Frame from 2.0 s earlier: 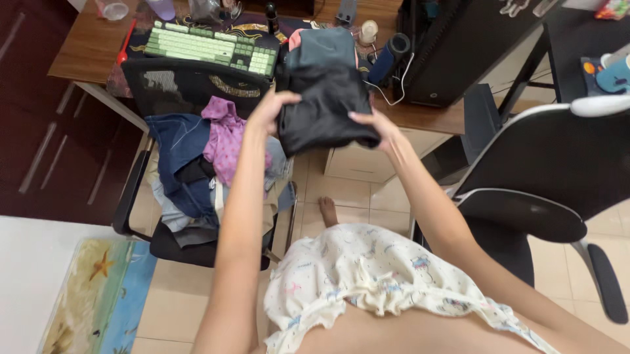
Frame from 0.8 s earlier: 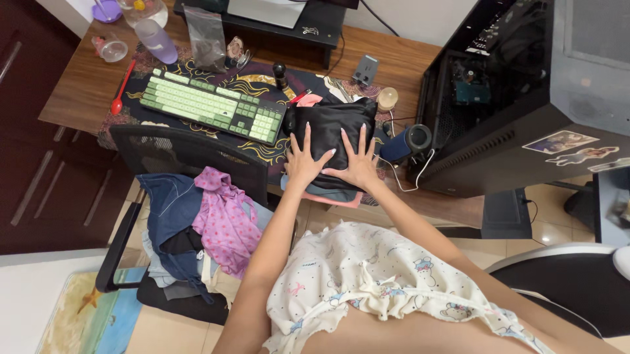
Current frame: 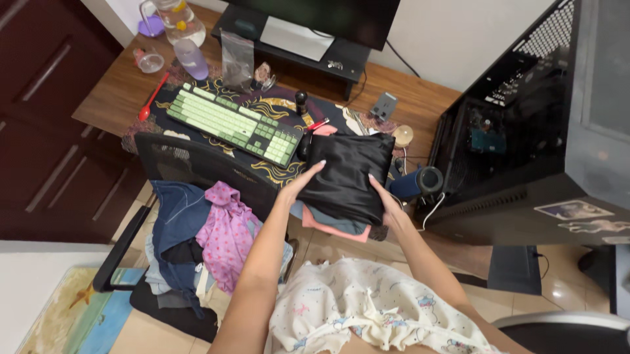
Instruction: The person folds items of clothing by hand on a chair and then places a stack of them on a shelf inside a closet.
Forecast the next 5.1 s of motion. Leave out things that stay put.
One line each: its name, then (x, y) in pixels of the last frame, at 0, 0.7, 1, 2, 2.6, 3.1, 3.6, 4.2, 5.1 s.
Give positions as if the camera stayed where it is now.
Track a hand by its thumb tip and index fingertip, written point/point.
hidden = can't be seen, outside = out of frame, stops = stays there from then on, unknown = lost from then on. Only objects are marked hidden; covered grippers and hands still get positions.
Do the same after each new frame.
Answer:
folded black satin garment: (348, 175) (310, 249) outside hidden hidden hidden hidden hidden hidden
stack of folded grey, pink and blue clothes: (335, 222) outside outside hidden hidden hidden hidden hidden hidden
left hand: (322, 164)/(318, 169) (270, 274)/(276, 252) outside unknown
right hand: (372, 177)/(361, 188) (336, 240)/(330, 246) (230, 348)/(241, 333) unknown

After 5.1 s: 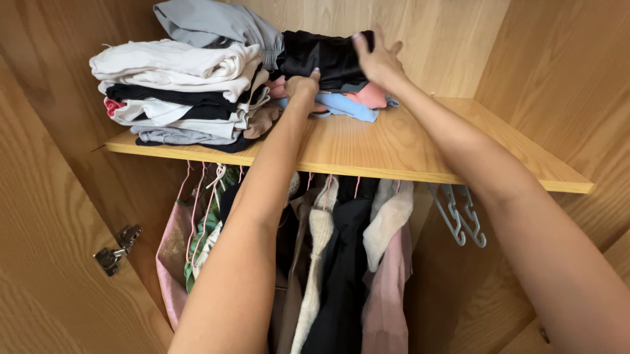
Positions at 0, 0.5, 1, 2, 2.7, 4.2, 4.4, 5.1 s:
folded black satin garment: (323, 59) (337, 61) hidden hidden hidden hidden hidden hidden
stack of folded grey, pink and blue clothes: (340, 97) (340, 100) (423, 170) hidden hidden hidden hidden hidden
left hand: (319, 68)/(300, 83) (313, 77)/(302, 78) (514, 348)/(508, 320) unknown
right hand: (352, 43)/(378, 24) (355, 105)/(348, 67) outside unknown

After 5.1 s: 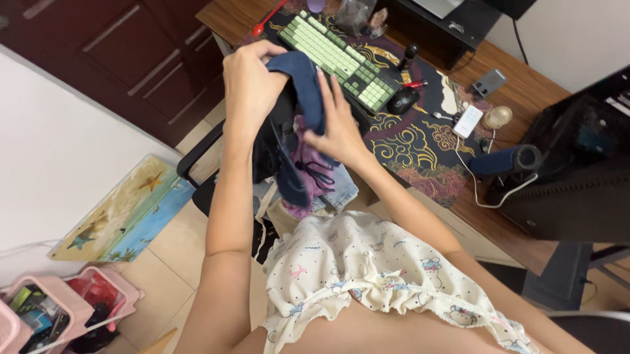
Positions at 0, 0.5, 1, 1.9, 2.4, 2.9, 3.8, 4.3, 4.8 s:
dark blue denim skort: (300, 103) (361, 117) (356, 122) (426, 120) (425, 143) (427, 130) (433, 119) (427, 121) (433, 120)
left hand: (286, 58)/(279, 50) (296, 115)/(289, 111) (295, 82)/(291, 70) (406, 87)/(397, 65) (409, 102)/(419, 93) (428, 124)/(428, 106) (429, 106)/(437, 91) (415, 123)/(416, 106) (421, 118)/(417, 101)
right hand: (311, 130)/(327, 74) (419, 81)/(414, 64) (423, 132)/(425, 121) (502, 147)/(510, 147) (497, 119)/(505, 117) (444, 121)/(454, 110) (450, 121)/(459, 105) (434, 153)/(441, 129) (453, 134)/(457, 120)

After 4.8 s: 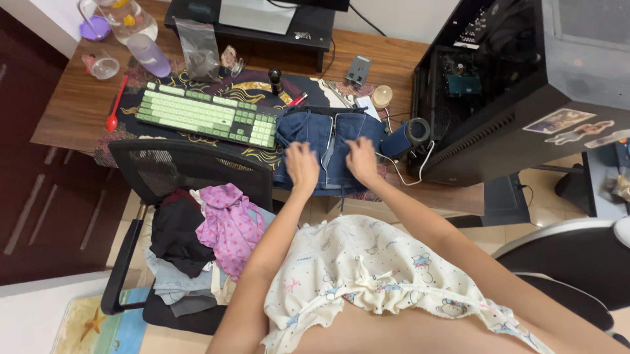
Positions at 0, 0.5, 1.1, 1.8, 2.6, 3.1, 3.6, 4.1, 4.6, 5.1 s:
dark blue denim skort: (330, 148) (328, 144) (339, 146) (335, 148) (330, 165) stops
black shorts: (179, 234) (179, 234) (179, 234) (179, 234) (183, 230) (179, 229) (235, 191) (257, 146) (290, 138) (307, 125)
left hand: (316, 155)/(304, 142) (305, 140)/(293, 132) (354, 180)/(348, 164) (308, 194)/(302, 174) (178, 263)/(158, 273) (140, 247)/(139, 251) (172, 197)/(175, 191) (199, 142)/(200, 140) (227, 137)/(217, 138) (243, 157)/(226, 162)
right hand: (351, 155)/(348, 141) (335, 164)/(333, 147) (336, 144)/(330, 125) (322, 158)/(319, 138) (218, 258)/(205, 245) (205, 251)/(195, 243) (210, 197)/(205, 183) (295, 153)/(294, 149) (324, 105)/(319, 95) (340, 99)/(334, 87)

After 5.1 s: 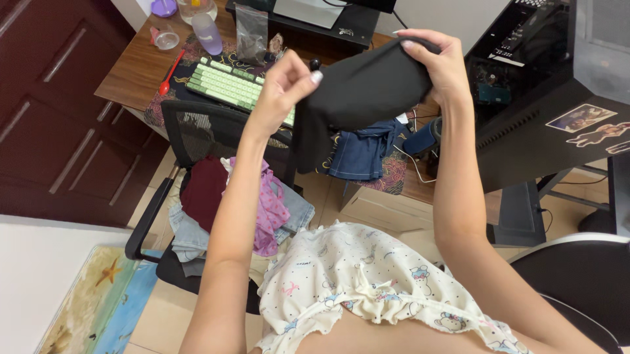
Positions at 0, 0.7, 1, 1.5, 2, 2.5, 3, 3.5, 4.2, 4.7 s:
black shorts: (354, 96) (341, 129) (335, 129) (357, 133) (367, 143) (350, 108) (376, 114) (369, 121) (368, 155) (369, 154)
left hand: (316, 79)/(301, 83) (265, 152)/(267, 137) (250, 152)/(241, 143) (230, 142)/(222, 139) (391, 103)/(382, 90) (361, 67)/(344, 59) (333, 55)/(325, 54) (343, 80)/(340, 72) (342, 155)/(345, 154) (356, 141)/(351, 129)
right hand: (404, 46)/(400, 36) (417, 55)/(416, 42) (418, 74)/(415, 50) (513, 73)/(503, 75) (402, 73)/(397, 75) (373, 135)/(374, 113) (429, 82)/(427, 78) (406, 93)/(405, 86) (389, 157)/(399, 154) (392, 138)/(401, 136)

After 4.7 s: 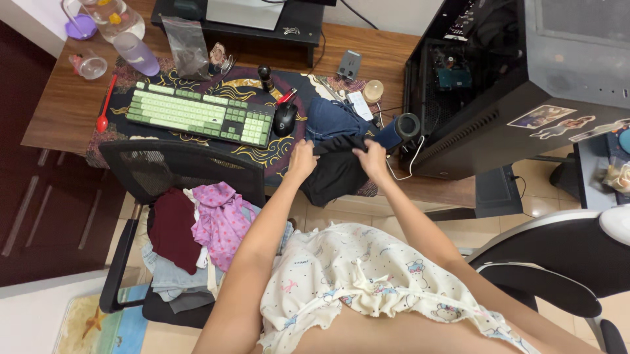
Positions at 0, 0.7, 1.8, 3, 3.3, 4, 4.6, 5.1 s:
black shorts: (335, 169) (333, 140) (337, 155) stops
maroon garment: (174, 228) (174, 228) (174, 228) (155, 206) (216, 202) (227, 189) (241, 200) (238, 205)
left hand: (319, 157)/(312, 145) (311, 157)/(296, 152) (190, 254)/(166, 254) (132, 223)/(126, 214) (192, 246)/(189, 240) (191, 221)/(207, 223) (137, 233)/(146, 221) (89, 249)/(85, 249)
right hand: (355, 149)/(364, 145) (319, 135)/(320, 111) (194, 233)/(182, 216) (164, 194)/(151, 231) (188, 189)/(173, 200) (238, 210)/(219, 203) (273, 170)/(279, 166) (289, 144)/(282, 142)

